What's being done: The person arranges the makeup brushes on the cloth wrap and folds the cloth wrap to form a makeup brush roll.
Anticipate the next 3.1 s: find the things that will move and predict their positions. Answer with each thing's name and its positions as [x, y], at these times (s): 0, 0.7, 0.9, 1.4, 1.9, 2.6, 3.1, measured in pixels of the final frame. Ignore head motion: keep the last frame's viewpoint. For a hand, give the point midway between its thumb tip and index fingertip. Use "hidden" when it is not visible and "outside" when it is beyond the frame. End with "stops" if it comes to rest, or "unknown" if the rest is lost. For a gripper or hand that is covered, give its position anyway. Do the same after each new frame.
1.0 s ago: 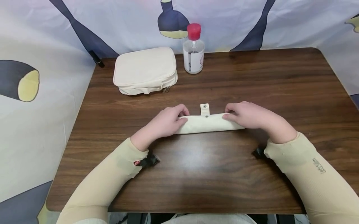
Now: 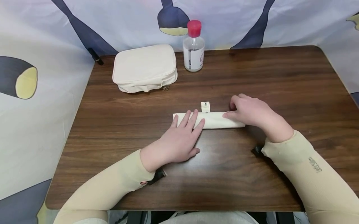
right hand: [224, 113] [203, 104] [204, 107] [203, 111] stops

